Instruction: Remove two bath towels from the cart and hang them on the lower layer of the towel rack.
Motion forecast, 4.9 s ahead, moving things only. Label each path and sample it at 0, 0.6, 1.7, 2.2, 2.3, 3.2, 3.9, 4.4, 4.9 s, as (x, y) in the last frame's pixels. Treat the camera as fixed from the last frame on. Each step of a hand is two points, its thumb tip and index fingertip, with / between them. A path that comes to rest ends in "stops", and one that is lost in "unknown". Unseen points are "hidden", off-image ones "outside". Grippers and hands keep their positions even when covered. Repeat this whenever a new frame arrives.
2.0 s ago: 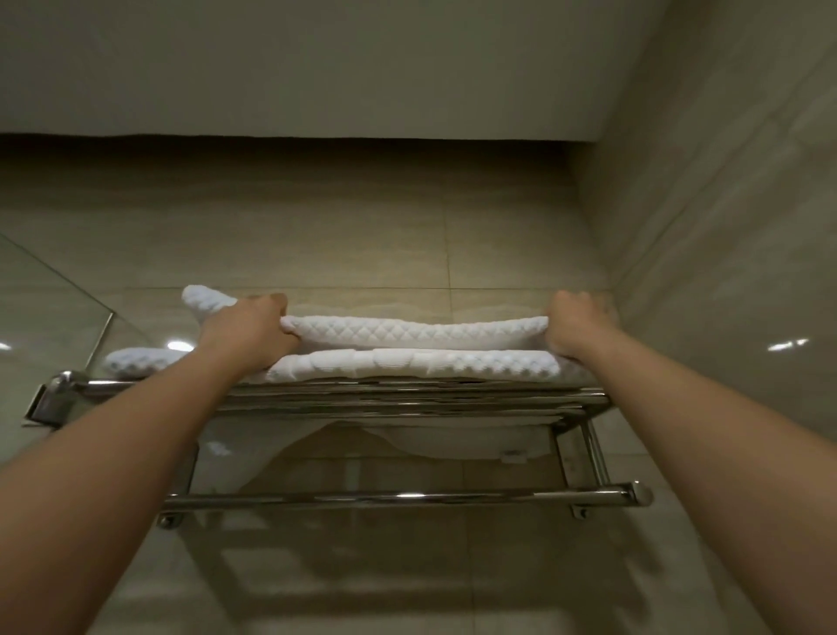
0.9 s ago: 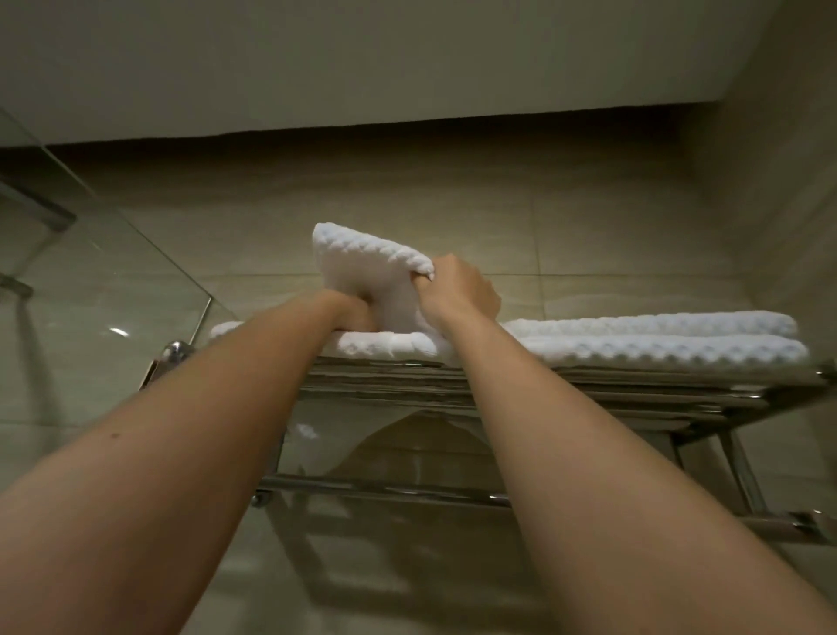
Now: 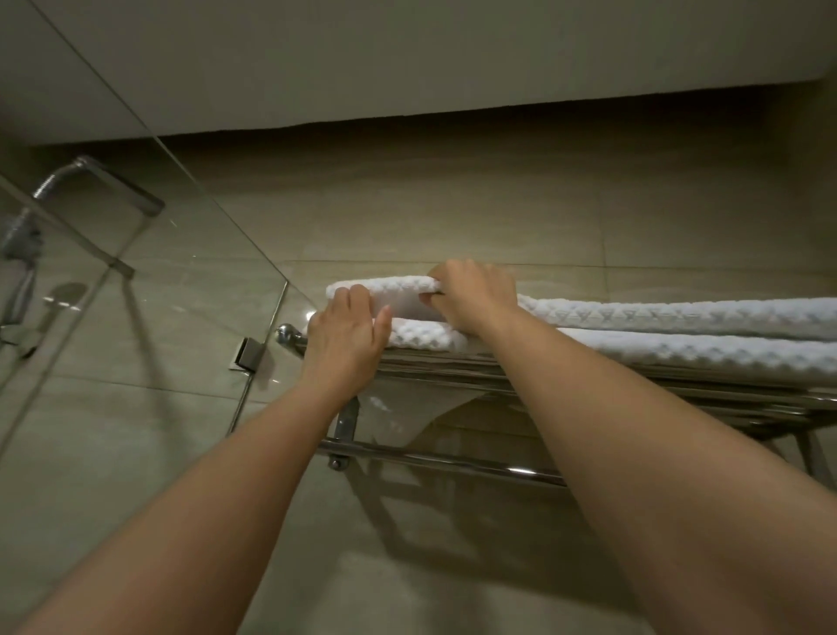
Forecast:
folded white waffle-textured bath towel: (575, 313) (567, 313) (589, 324) (552, 321) (552, 321) (552, 321) hidden hidden hidden
left hand: (384, 302)/(369, 308) (379, 315)/(380, 290) (575, 343)/(547, 315) (639, 437)/(605, 363) (687, 487)/(643, 402) unknown
right hand: (420, 285)/(435, 287) (530, 315)/(540, 296) (691, 339)/(687, 337) (769, 460)/(749, 406) outside/(813, 474) unknown

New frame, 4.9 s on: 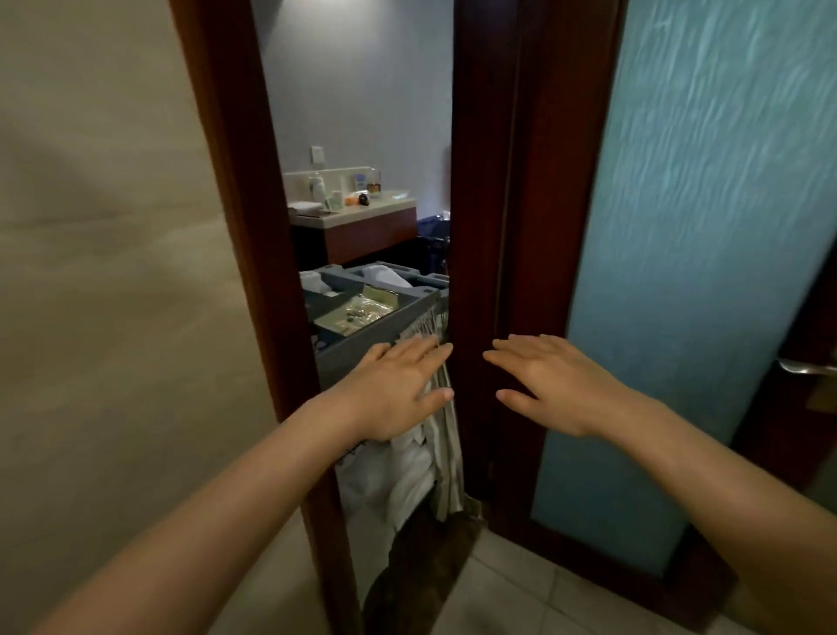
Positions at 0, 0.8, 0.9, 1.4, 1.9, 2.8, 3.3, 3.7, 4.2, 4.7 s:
white towel with red logo: (386, 275) (386, 275) (386, 275) (386, 275) (386, 275) (386, 275) (398, 283) (395, 277) (399, 272) (399, 250)
left hand: (453, 387)/(453, 337) (513, 321)/(511, 301) (503, 316)/(500, 299) (433, 293)/(430, 280) (391, 279)/(389, 274) (395, 277)/(393, 275) (396, 275)/(393, 274) (393, 279)/(389, 264) (389, 278)/(386, 273) (379, 242)/(375, 242)
right hand: (492, 387)/(477, 340) (531, 323)/(526, 303) (525, 314)/(519, 298) (453, 292)/(445, 282) (405, 277)/(403, 274) (417, 300)/(420, 300) (404, 287)/(416, 284) (400, 286)/(403, 282) (404, 269)/(407, 269) (403, 230)/(407, 231)

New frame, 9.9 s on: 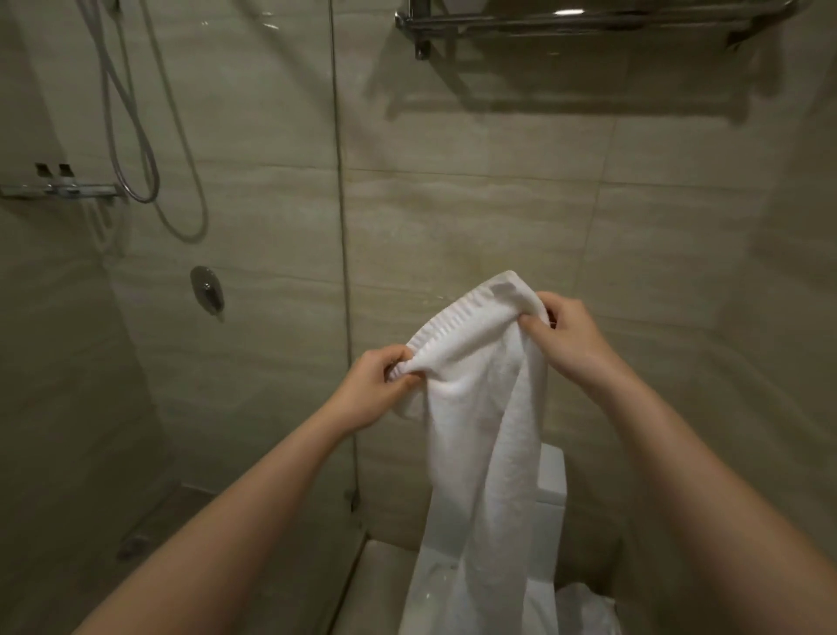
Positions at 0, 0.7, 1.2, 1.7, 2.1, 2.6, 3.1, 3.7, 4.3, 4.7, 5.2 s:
white towel with red logo: (484, 452) (445, 368) (449, 321) (453, 273) (473, 225) (458, 155) (470, 149) (472, 151) (459, 162) (458, 155) (472, 150)
left hand: (422, 375)/(417, 378) (439, 265)/(418, 273) (418, 228)/(405, 234) (432, 166)/(423, 165) (420, 96)/(414, 101) outside (465, 1)/(444, 10) (440, 50)/(425, 9) (423, 82)/(406, 61) (411, 31)/(401, 16) outside/(427, 0)
right hand: (523, 317)/(512, 323) (495, 276)/(500, 278) (489, 219)/(493, 227) (519, 162)/(524, 169) (535, 79)/(532, 84) outside (494, 1)/(506, 18) (480, 9)/(490, 19) (510, 105)/(538, 61) (524, 49)/(514, 35) outside

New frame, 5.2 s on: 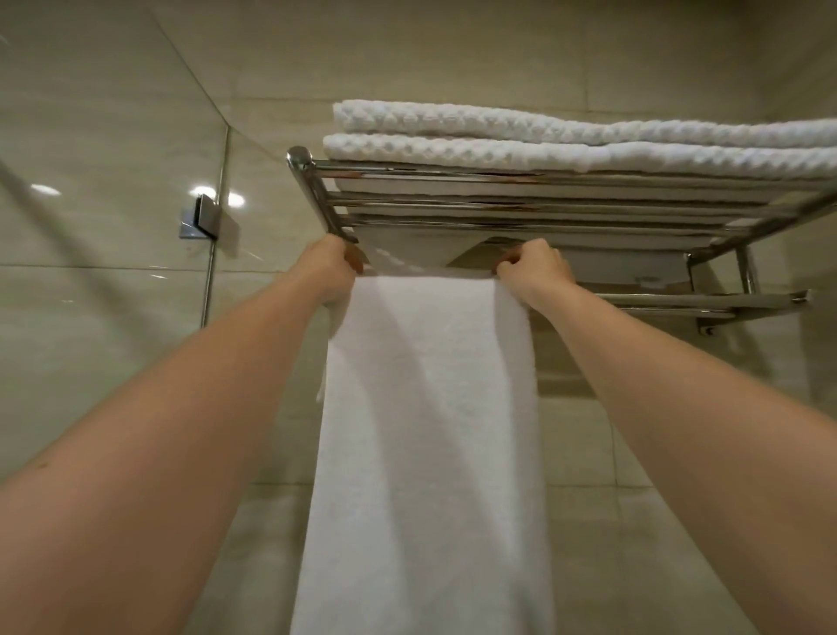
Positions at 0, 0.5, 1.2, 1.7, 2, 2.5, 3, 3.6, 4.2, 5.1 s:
white towel with red logo: (428, 452) (434, 467) (436, 499) (421, 449) (415, 431) (424, 463) (423, 430) (423, 430) hidden hidden
left hand: (345, 263)/(355, 265) (375, 283)/(361, 262) (351, 320)/(350, 296) (358, 264)/(358, 263) (362, 266)/(347, 277) (364, 306)/(350, 272) (472, 401)/(466, 343) outside unknown
right hand: (501, 263)/(504, 272) (520, 291)/(520, 276) (534, 324)/(513, 296) (502, 272)/(494, 271) (507, 269)/(505, 292) (508, 292)/(509, 276) (554, 379)/(554, 342) outside unknown

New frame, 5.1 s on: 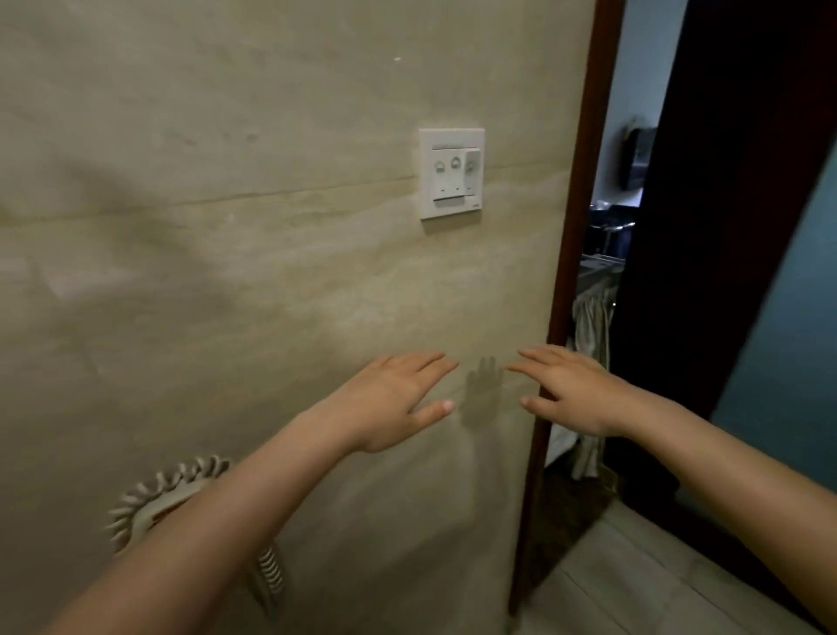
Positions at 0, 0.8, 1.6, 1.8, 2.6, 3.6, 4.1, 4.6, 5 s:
left hand: (454, 400)/(460, 352) (663, 335)/(664, 309) (671, 297)/(666, 282) (658, 288)/(653, 276) (595, 255)/(587, 247) (552, 249)/(546, 249) stops
right hand: (509, 394)/(499, 352) (679, 339)/(671, 319) (679, 304)/(677, 293) (666, 292)/(662, 283) (599, 251)/(591, 246) (558, 261)/(563, 254) (559, 262)/(559, 264) (558, 251)/(552, 250) (554, 253)/(553, 260)

